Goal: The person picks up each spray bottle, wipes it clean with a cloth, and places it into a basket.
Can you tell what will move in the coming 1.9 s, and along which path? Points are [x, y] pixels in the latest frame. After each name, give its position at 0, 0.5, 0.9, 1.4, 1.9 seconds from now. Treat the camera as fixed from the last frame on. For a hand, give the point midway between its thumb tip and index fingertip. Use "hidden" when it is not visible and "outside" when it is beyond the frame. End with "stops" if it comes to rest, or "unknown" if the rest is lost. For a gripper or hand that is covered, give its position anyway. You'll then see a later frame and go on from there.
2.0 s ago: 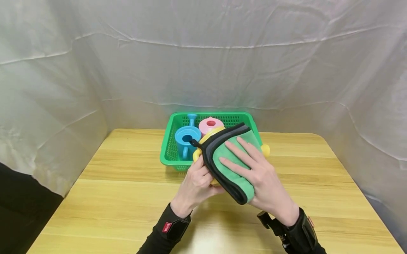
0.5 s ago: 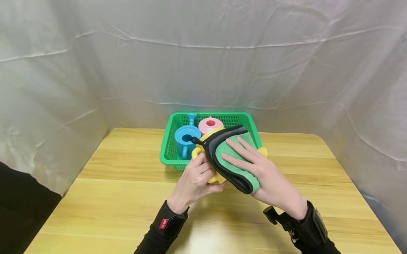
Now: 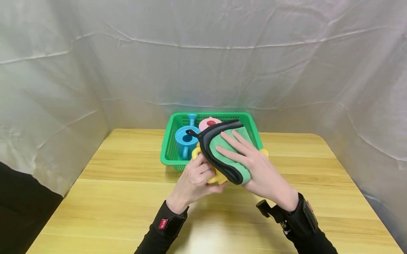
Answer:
green cloth with black trim: [226, 150] [230, 156] [226, 150] [229, 162] [225, 150]
right hand: [225, 161] [229, 167] [227, 160] [226, 173] [223, 158]

